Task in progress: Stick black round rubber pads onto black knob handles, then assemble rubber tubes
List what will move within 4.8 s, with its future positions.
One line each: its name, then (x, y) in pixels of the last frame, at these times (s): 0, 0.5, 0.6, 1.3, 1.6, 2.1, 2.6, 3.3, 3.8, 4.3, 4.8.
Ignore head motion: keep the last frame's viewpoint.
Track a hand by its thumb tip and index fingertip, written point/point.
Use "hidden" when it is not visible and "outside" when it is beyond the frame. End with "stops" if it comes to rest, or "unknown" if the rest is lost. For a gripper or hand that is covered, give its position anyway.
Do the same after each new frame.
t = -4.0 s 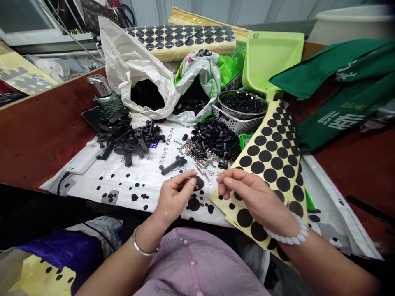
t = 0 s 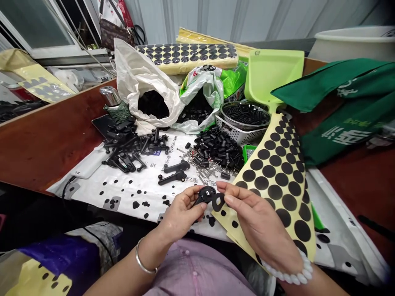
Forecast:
black round rubber pad: (218, 201) (214, 198) (214, 196) (212, 197) (211, 195) (209, 195) (207, 194) (206, 194) (210, 202) stops
left hand: (211, 203)/(207, 189) (211, 209)/(207, 185) (211, 211)/(207, 185) (212, 207)/(207, 186) (210, 201)/(207, 186) (208, 198)/(206, 187) (204, 196)/(205, 187) (203, 196)/(205, 187) (205, 207)/(204, 185) (205, 212)/(206, 189) (205, 211)/(207, 189)
right hand: (224, 193)/(225, 201) (222, 192)/(222, 199) (221, 191)/(222, 198) (219, 192)/(220, 197) (218, 193)/(219, 197) (217, 192)/(216, 196) (215, 190)/(214, 195) (215, 195)/(212, 199) (217, 194)/(220, 203) (214, 195)/(217, 202) (214, 194)/(216, 201)

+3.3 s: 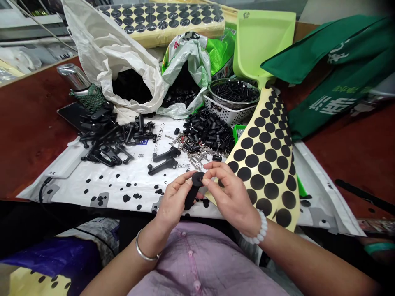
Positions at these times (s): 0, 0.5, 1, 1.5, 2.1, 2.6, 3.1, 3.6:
black knob handle: (193, 190) (192, 187) (193, 190) (194, 190) (193, 188) (187, 198) (175, 169) (174, 177)
black round rubber pad: (198, 178) (202, 186) (200, 186) (200, 184) (200, 182) (193, 192) hidden hidden
yellow sheet of black round pads: (264, 152) (264, 152) (264, 152) (264, 152) (264, 152) (264, 152) (264, 152) (274, 162)
left hand: (195, 181)/(197, 172) (198, 191)/(196, 170) (198, 196)/(198, 174) (198, 196)/(198, 173) (200, 189)/(197, 173) (191, 182)/(196, 182) (180, 172)/(178, 163) (239, 219)/(234, 225)
right hand: (207, 179)/(204, 183) (209, 178)/(212, 186) (206, 179)/(209, 185) (206, 178)/(209, 184) (205, 178)/(206, 182) (200, 178)/(198, 182) (265, 183)/(260, 182) (269, 219)/(265, 207)

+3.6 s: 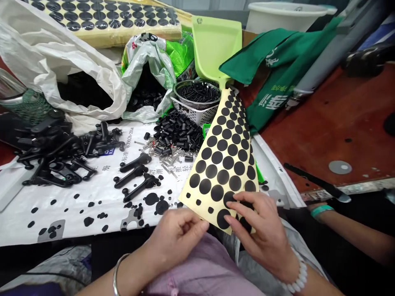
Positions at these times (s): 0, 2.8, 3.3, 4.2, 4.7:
black knob handle: hidden (128, 176) (175, 222) (164, 212) (164, 211)
black round rubber pad: (224, 219) hidden (175, 171) (162, 208) (162, 206)
left hand: (206, 219)/(204, 225) (118, 180)/(130, 171) (166, 225)/(175, 209) (171, 220)/(170, 189) (170, 215)/(171, 189)

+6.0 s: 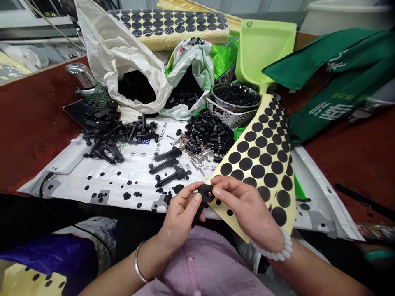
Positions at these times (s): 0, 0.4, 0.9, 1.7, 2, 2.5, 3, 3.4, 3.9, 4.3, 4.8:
black knob handle: (201, 204) (198, 200) (197, 201) (199, 202) (200, 202) (200, 204) (199, 204) (198, 203) (197, 204) (195, 210) (199, 211)
black round rubber pad: (207, 192) (206, 193) (206, 197) (208, 197) (208, 197) (207, 199) (206, 199) (204, 198) (203, 199) (200, 198) (202, 197)
left hand: (201, 194)/(204, 185) (203, 199)/(201, 183) (203, 207)/(203, 185) (204, 204)/(205, 185) (206, 205)/(207, 186) (207, 206)/(207, 187) (204, 205)/(204, 188) (204, 205)/(202, 188) (202, 206)/(202, 189) (194, 194)/(199, 189) (199, 193)/(203, 186)
right hand: (213, 188)/(216, 196) (216, 191)/(217, 198) (214, 191)/(217, 199) (216, 190)/(218, 198) (217, 191)/(217, 199) (215, 193)/(215, 201) (215, 196)/(215, 200) (217, 197)/(214, 196) (206, 189)/(206, 193) (203, 206)/(200, 193) (210, 206)/(201, 187)

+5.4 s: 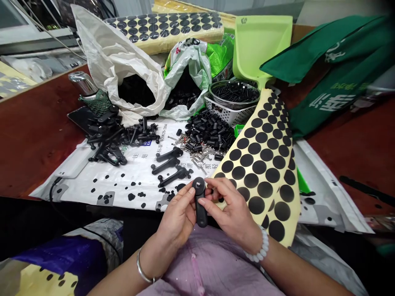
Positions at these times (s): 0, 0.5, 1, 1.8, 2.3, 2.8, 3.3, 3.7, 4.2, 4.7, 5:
black knob handle: (200, 202) (198, 207) (197, 212) (195, 210) (196, 196) (192, 199) (187, 194) stops
black round rubber pad: (199, 185) (199, 192) (200, 198) (200, 197) (198, 191) (197, 194) (194, 191) (191, 187) stops
left hand: (198, 188)/(201, 181) (201, 195)/(200, 183) (204, 206)/(203, 187) (204, 204)/(202, 187) (196, 203)/(194, 182) (194, 203)/(194, 185) (195, 198)/(192, 183) (192, 199)/(189, 179) (191, 198)/(191, 178) (193, 193)/(191, 178) (191, 192)/(191, 178)
right hand: (204, 197)/(203, 180) (212, 195)/(203, 186) (213, 201)/(202, 192) (213, 199)/(204, 194) (210, 193)/(205, 194) (207, 203)/(200, 203) (199, 215)/(190, 218) (199, 181)/(199, 182) (198, 180)/(200, 186) stops

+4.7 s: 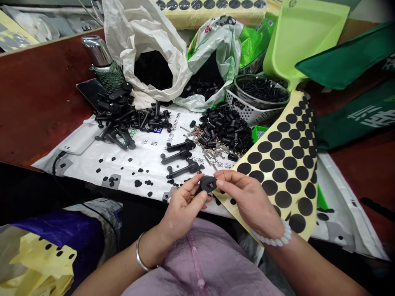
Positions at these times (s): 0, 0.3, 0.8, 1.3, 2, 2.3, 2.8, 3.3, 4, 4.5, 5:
black knob handle: (202, 188) (202, 188) (201, 187) (202, 189) (200, 195) (200, 194) (199, 196) (205, 195) (213, 207) (211, 202) (209, 207)
black round rubber pad: (209, 183) (208, 183) (206, 182) (206, 183) (207, 182) (204, 182) (205, 186) (211, 192) (220, 205) (217, 195) (215, 195)
left hand: (209, 191)/(205, 175) (207, 190)/(204, 174) (207, 191)/(203, 175) (206, 191)/(204, 175) (204, 182)/(201, 176) (201, 183)/(199, 176) (202, 187)/(201, 177) (216, 199)/(212, 181) (223, 213)/(230, 198) (220, 197)/(221, 188) (218, 197)/(218, 185)
right hand: (216, 179)/(217, 185) (216, 180)/(216, 186) (215, 179)/(215, 184) (215, 179)/(213, 183) (219, 186)/(210, 181) (215, 196)/(210, 178) (217, 183)/(212, 174) (227, 187)/(220, 186) (223, 185)/(222, 195) (233, 176)/(228, 186) (232, 191)/(224, 191)

